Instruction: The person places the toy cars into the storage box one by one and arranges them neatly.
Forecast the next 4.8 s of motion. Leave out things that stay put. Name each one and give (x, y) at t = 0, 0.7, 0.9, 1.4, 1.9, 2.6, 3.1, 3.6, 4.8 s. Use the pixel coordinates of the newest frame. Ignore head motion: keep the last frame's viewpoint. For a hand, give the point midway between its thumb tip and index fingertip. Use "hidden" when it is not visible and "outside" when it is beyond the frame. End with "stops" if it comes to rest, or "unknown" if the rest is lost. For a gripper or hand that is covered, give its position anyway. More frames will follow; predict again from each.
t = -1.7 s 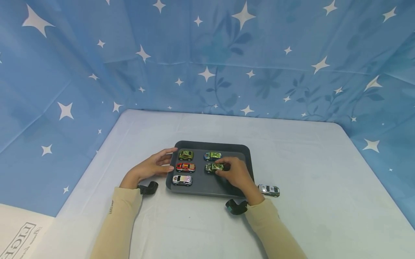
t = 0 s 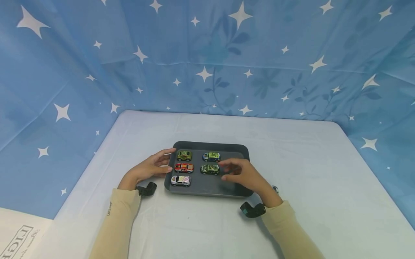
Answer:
right hand: (224, 172) (233, 175) (238, 176) (249, 177) (260, 180) (269, 186) (271, 189) (271, 192) (268, 186)

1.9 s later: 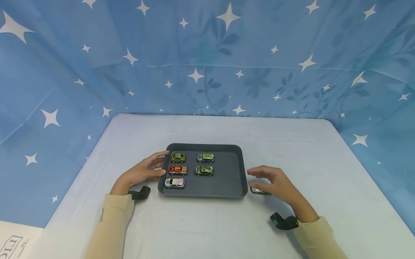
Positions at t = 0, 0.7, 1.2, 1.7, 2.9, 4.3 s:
silver and white toy car: (261, 189) (261, 189) (262, 188) (262, 188) (259, 184) (230, 181)
right hand: (253, 180) (263, 185) (265, 189) (265, 191) (261, 185) (233, 183)

